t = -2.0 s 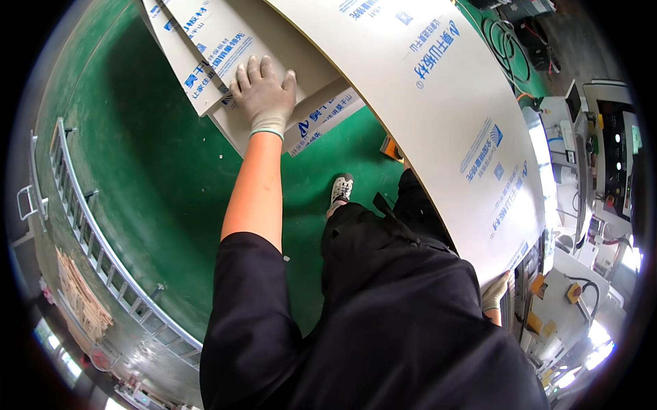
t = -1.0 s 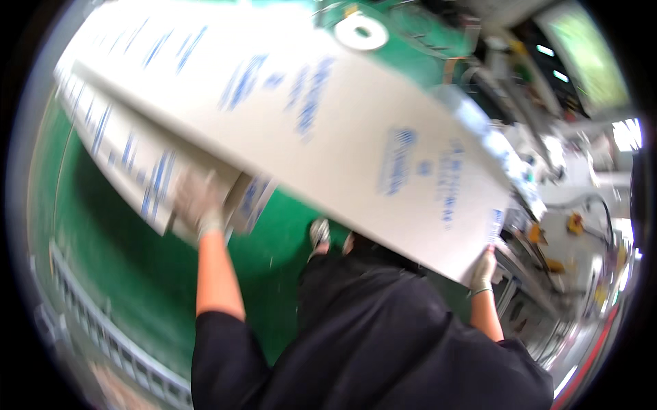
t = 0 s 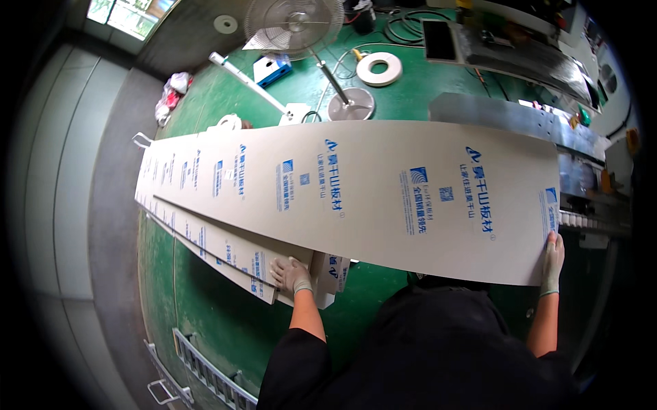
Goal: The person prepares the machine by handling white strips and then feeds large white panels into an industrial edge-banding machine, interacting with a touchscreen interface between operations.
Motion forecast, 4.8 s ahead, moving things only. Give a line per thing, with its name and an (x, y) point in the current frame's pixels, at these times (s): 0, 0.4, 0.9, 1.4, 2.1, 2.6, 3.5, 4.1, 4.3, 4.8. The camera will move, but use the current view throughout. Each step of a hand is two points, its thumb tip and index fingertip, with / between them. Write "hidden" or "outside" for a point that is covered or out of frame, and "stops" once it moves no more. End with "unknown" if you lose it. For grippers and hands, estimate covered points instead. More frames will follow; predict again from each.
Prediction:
long narrow white panel with blue print: (298, 184) (298, 187) (306, 184) (353, 181) (465, 192) (353, 179) (371, 188) (378, 186) (372, 187) (356, 183)
left hand: (290, 258)/(274, 259) (290, 259)/(274, 260) (284, 259)/(269, 262) (306, 224)/(298, 229) (401, 180)/(411, 184) (313, 231)/(333, 226) (280, 232)/(300, 228) (309, 245)/(295, 238) (280, 239)/(303, 236) (291, 238)/(313, 228)
right hand: (553, 231)/(549, 236) (554, 229)/(547, 232) (549, 231)/(545, 235) (544, 229)/(536, 233) (543, 222)/(530, 229) (540, 255)/(536, 258) (559, 258)/(549, 263) (559, 261)/(551, 270) stops

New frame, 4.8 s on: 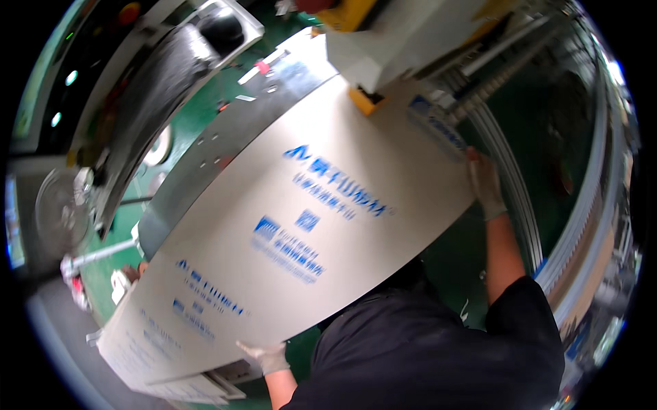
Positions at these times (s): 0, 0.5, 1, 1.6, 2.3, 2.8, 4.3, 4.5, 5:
long narrow white panel with blue print: (231, 272) (179, 319) (171, 323) (168, 328) (190, 317) (186, 326) (126, 369) (129, 364) (131, 363)
left hand: (243, 333)/(245, 316) (243, 335)/(257, 318) (180, 360)/(181, 345) (186, 359)/(190, 345) (163, 367)/(167, 357) (161, 371)/(166, 360) (125, 358)/(116, 348) (125, 351)/(116, 341) (121, 337)/(114, 330)
right hand: (469, 150)/(469, 158) (483, 154)/(484, 140) (314, 296)/(295, 284) (325, 302)/(316, 276) (222, 356)/(215, 341) (215, 360)/(217, 341) (162, 379)/(161, 370) (166, 378)/(163, 367) (166, 375)/(165, 365)

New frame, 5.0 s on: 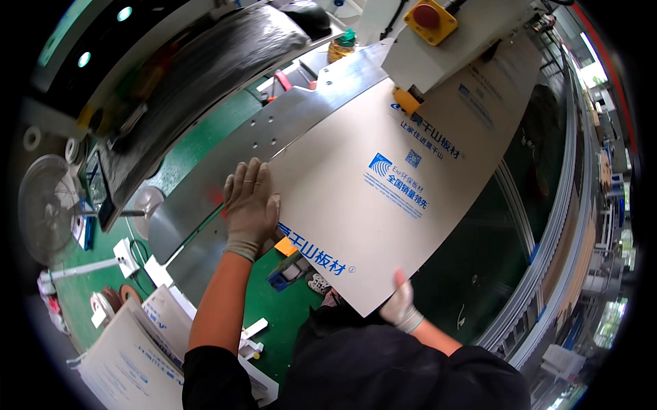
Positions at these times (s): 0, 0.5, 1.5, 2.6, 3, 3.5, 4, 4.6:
wide white panel with blue print: (123, 369) (123, 369) (123, 369) (123, 369) (123, 369) (123, 369) (130, 382) (127, 381)
left hand: (270, 197)/(262, 166) (230, 238)/(213, 211) (157, 284)/(140, 270) (161, 285)/(142, 271) (151, 291)/(137, 279) (159, 387)/(162, 377) outside/(212, 408) outside
right hand: (403, 266)/(381, 259) (391, 277)/(376, 268) unknown

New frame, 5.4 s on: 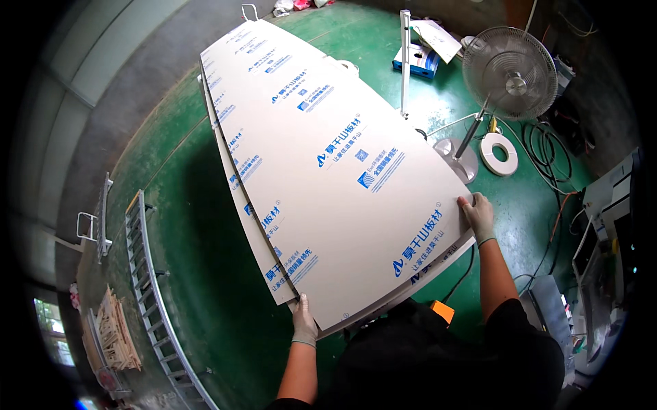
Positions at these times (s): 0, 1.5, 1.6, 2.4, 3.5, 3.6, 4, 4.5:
wide white panel with blue print: (298, 118) (344, 244) (351, 247) (430, 377) (414, 286) (404, 307) (360, 269) (399, 275)
left hand: (301, 294)/(310, 292) (286, 365)/(297, 358) (287, 366)/(298, 358) outside/(365, 409) (292, 293)/(308, 294) (296, 308)/(317, 310) (272, 305)/(294, 305) (242, 221)/(265, 226)
right hand: (462, 198)/(473, 199) (467, 322)/(461, 324) (469, 325)/(461, 327) outside outside outside outside outside

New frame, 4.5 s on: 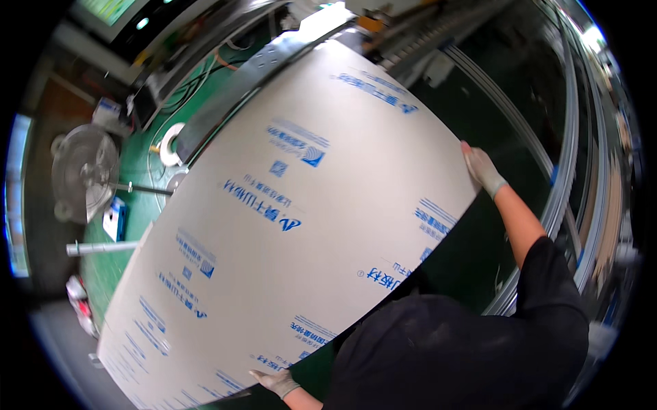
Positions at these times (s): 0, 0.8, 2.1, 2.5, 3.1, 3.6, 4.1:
wide white panel with blue print: (210, 272) (231, 262) (216, 269) (187, 330) (186, 337) (184, 332) (184, 344)
left hand: (247, 369)/(251, 352) (247, 371)/(252, 360) (248, 355)/(256, 339) (247, 363)/(255, 346) (194, 389)/(195, 379) stops
right hand: (463, 143)/(462, 158) (464, 141)/(465, 163) (476, 150)/(472, 136) (474, 181)/(467, 167) (261, 362)/(255, 353) (256, 365)/(245, 353) (254, 361)/(242, 347)

